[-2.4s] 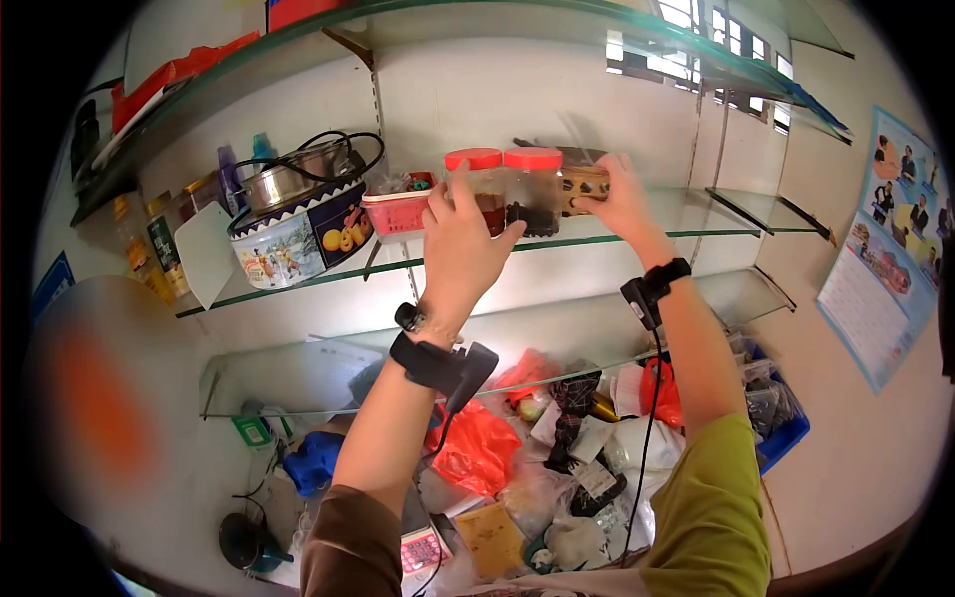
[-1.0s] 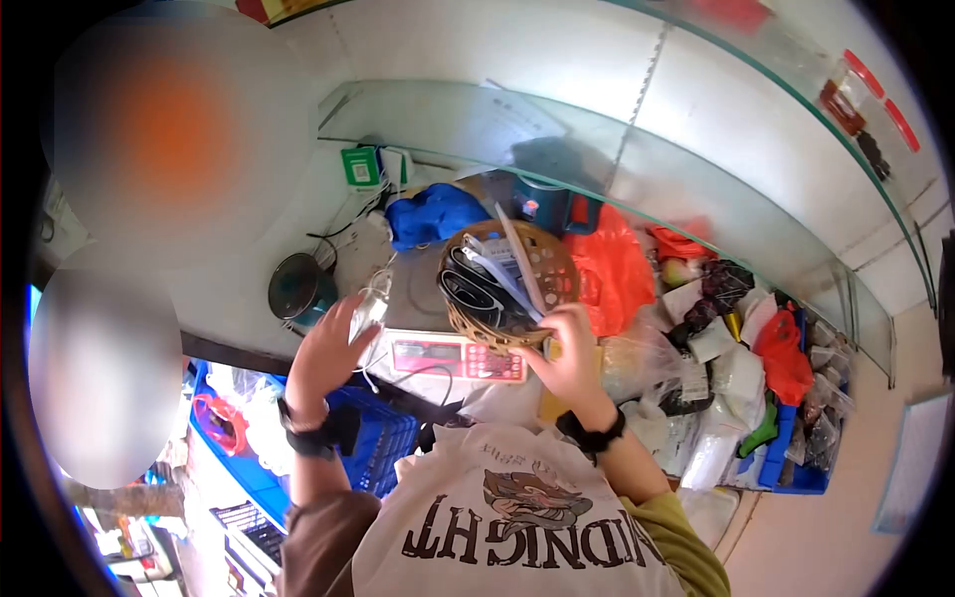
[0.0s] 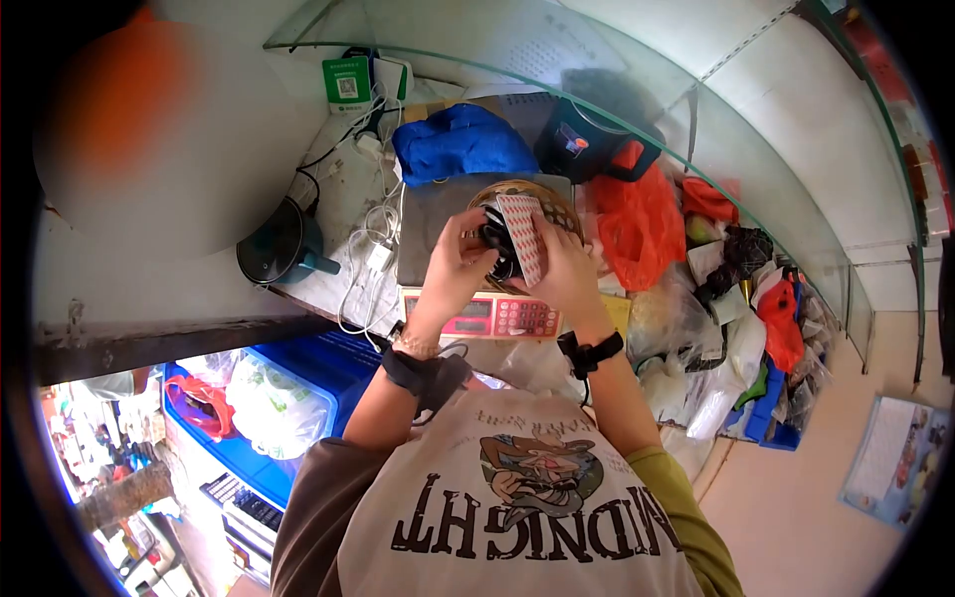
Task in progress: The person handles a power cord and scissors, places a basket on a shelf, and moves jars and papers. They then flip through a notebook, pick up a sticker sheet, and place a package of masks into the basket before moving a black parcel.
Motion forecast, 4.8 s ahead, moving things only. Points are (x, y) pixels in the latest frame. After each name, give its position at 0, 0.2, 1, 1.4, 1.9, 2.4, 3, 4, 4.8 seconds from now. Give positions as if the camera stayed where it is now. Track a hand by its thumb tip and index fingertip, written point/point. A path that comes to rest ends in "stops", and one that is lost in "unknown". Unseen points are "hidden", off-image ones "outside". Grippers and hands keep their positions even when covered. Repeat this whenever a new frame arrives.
black adapter with white cord: (495, 243) (509, 234) (502, 257) (514, 261) hidden hidden hidden (478, 185) (415, 222)
black-handled scissors: hidden hidden (663, 225) (649, 312) (621, 312) stops
white peeler grater: hidden hidden (613, 206) (616, 321) (598, 317) stops
blue and white card packet: (522, 239) (527, 222) (664, 230) (653, 310) (628, 313) stops
left hand: (496, 252)/(484, 211) (502, 239)/(493, 189) (494, 253)/(499, 223) (511, 258)/(531, 227) (511, 250)/(509, 248) (512, 242)/(506, 238) (509, 248)/(502, 245) (467, 166)/(501, 179) (396, 203)/(417, 209)
right hand: (514, 271)/(537, 216) (517, 249)/(541, 204) (636, 229)/(666, 222) (646, 320)/(654, 303) (619, 318)/(615, 319) (757, 486)/(767, 483) unknown

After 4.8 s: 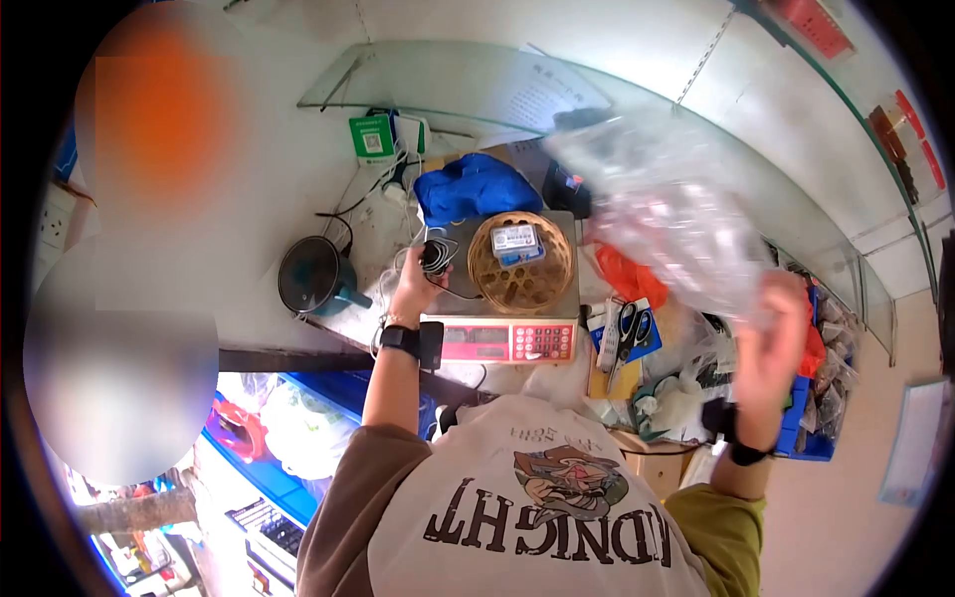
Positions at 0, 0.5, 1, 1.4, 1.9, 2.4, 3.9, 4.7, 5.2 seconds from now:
clear plastic bag with red item: (671, 216) (514, 250) (503, 281) (519, 336) (511, 391) (547, 398) (531, 264) (542, 266) (536, 256)
left hand: (419, 241)/(438, 246) (440, 243)/(416, 229) (489, 283)/(488, 258) (501, 332)/(510, 298) (525, 389)/(543, 342) (544, 393)/(569, 363) (503, 235)/(513, 222) (509, 268)/(515, 232) (515, 272)/(494, 227)
right hand: (737, 313)/(756, 290) (561, 309)/(556, 293) (523, 343)/(525, 328) (557, 337)/(556, 306) (549, 389)/(534, 367) (550, 349)/(553, 324) (558, 239)/(553, 227) (571, 245)/(556, 220) (545, 224)/(543, 212)

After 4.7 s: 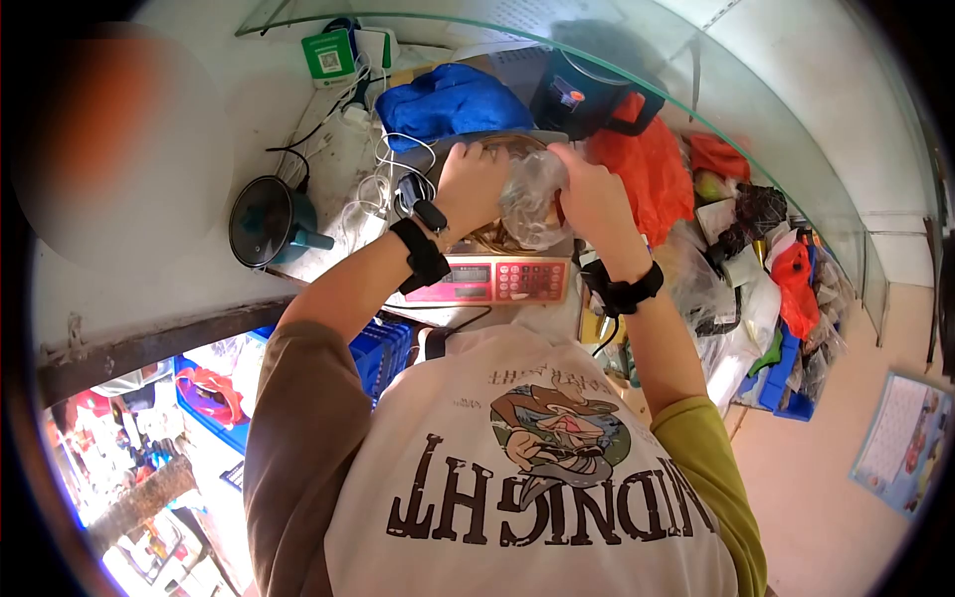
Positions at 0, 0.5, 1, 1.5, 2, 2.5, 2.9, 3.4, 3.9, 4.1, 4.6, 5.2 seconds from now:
black adapter with white cord: (413, 196) (413, 196) (413, 196) (413, 196) (417, 189) (385, 209) (340, 298) (329, 345) (477, 349) (478, 293) (501, 362) (541, 355)
clear plastic bag with red item: (534, 199) (525, 185) (516, 170) (523, 164) stops
small labeled blue plastic box: hidden (496, 174) (499, 187) (478, 187) (485, 198) stops
left hand: (492, 199)/(501, 157) (501, 204)/(475, 150) (505, 212)/(477, 162) (499, 216)/(496, 192) (436, 198)/(400, 158) (408, 222)/(390, 194) (321, 330)/(345, 228) (297, 382)/(343, 257) (479, 392)/(500, 307) (497, 322)/(486, 257) (446, 353)/(544, 314) (547, 382)/(559, 314)
right hand: (572, 177)/(555, 145) (539, 149)/(537, 134) (518, 146)/(506, 126) (540, 144)/(538, 113) (559, 156)/(563, 129) (520, 210)/(531, 179) (409, 283)/(402, 249) (698, 216)/(679, 214) (802, 297)/(785, 267) (674, 479)/(663, 464) (806, 289)/(803, 270) (773, 325)/(794, 329)

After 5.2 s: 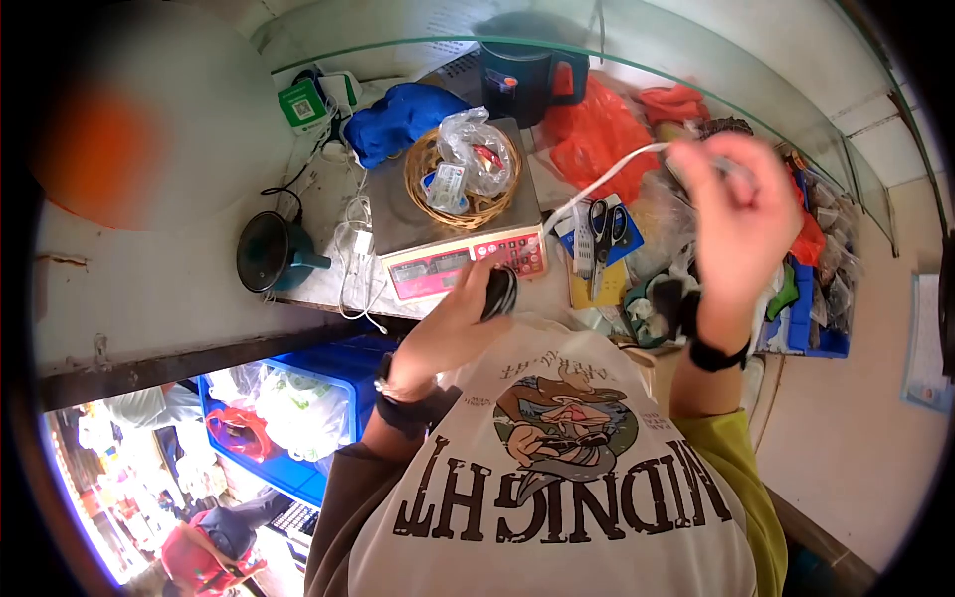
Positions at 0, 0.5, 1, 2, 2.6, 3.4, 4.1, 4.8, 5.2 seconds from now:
black adapter with white cord: (498, 293) (382, 210) (484, 293) (412, 233) (484, 264) (412, 205) (429, 147) (435, 151) (427, 160)
left hand: (509, 317)/(507, 251) (348, 203)/(386, 176) (478, 292)/(507, 252) (387, 214)/(421, 187) (500, 279)/(504, 230) (398, 189)/(406, 158) (441, 143)/(419, 136) (440, 150)/(433, 134) (435, 165)/(424, 144)
right hand: (672, 151)/(701, 149) (498, 354)/(502, 341) (549, 208)/(571, 196) (493, 297)/(489, 275) (485, 238)/(498, 227) (437, 221)/(446, 182) (422, 178)/(441, 171) (443, 193)/(448, 162) (456, 193)/(460, 153)

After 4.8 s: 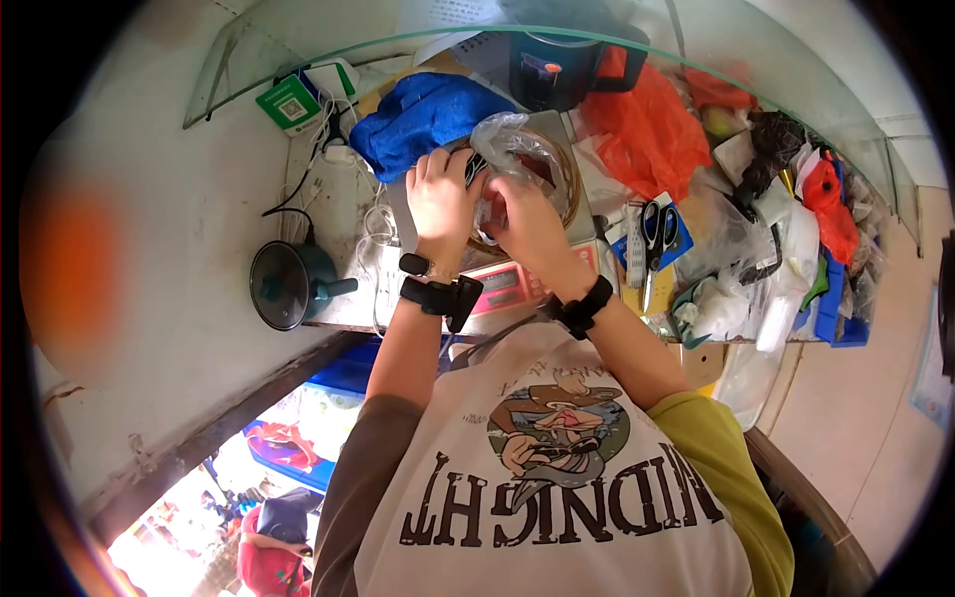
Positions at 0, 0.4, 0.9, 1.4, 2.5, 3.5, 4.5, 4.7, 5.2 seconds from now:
white peeler grater: (636, 246) (636, 246) (636, 246) (636, 246) (656, 207) (510, 146) (523, 159) stops
left hand: (480, 169)/(469, 150) (476, 190)/(459, 163) (473, 188)/(457, 165) (469, 202)/(452, 180) (464, 216)/(458, 214) (458, 214)/(461, 208) (472, 235)/(467, 215) (480, 242)/(473, 220) (482, 243)/(475, 226)
right hand: (489, 221)/(492, 184) (505, 222)/(507, 175) (508, 228)/(499, 201) (685, 229)/(688, 222) (682, 254)/(689, 240) (512, 188)/(516, 173) (637, 249)/(655, 228) (641, 253)/(673, 224) (644, 262)/(662, 241)

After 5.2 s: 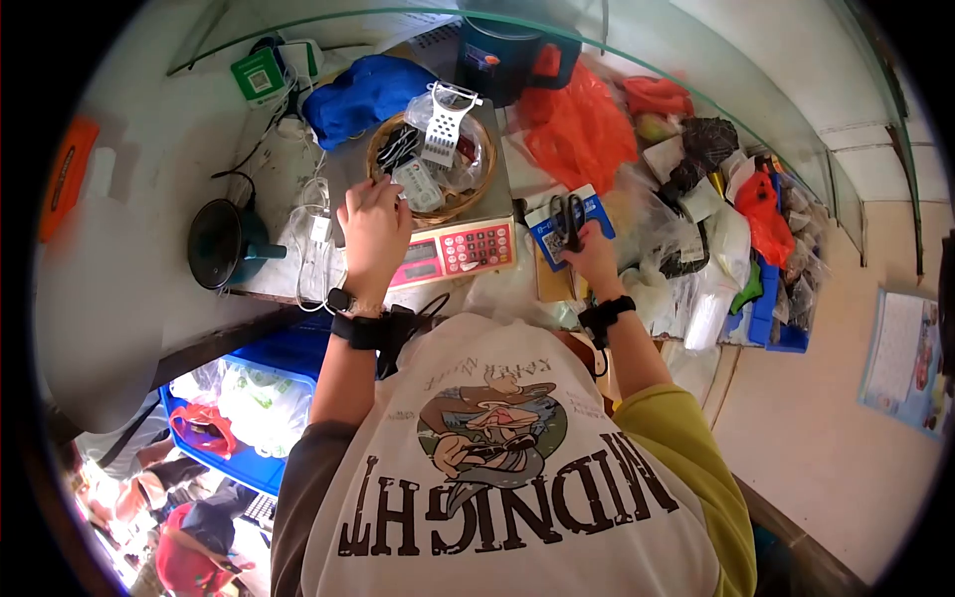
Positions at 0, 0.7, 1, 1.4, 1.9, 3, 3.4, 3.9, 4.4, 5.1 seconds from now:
black-handled scissors: (567, 227) (560, 229) (560, 229) (560, 229) hidden (561, 227) (552, 212) (591, 207) (492, 169) (480, 174)
blue and white card packet: (569, 227) (570, 228) (579, 219) (564, 154) (425, 158) (441, 157) (441, 155) (430, 154) (432, 164) (452, 150)
left hand: (401, 199)/(397, 184) (434, 221)/(422, 183) (431, 217)/(420, 184) (435, 215)/(419, 186) (431, 216)/(417, 183) (452, 188)/(443, 146) (449, 192)/(438, 147) (448, 193)/(433, 147) (453, 189)/(434, 138) (385, 188)/(360, 175)
right hand: (564, 246)/(583, 227) (590, 229)/(613, 209) (600, 216)/(613, 201) (610, 155)/(628, 139) (445, 145)/(449, 127) (561, 239)/(587, 217) (542, 214)/(569, 193) (587, 209)/(599, 191) (511, 180)/(514, 148) (503, 172)/(507, 151)

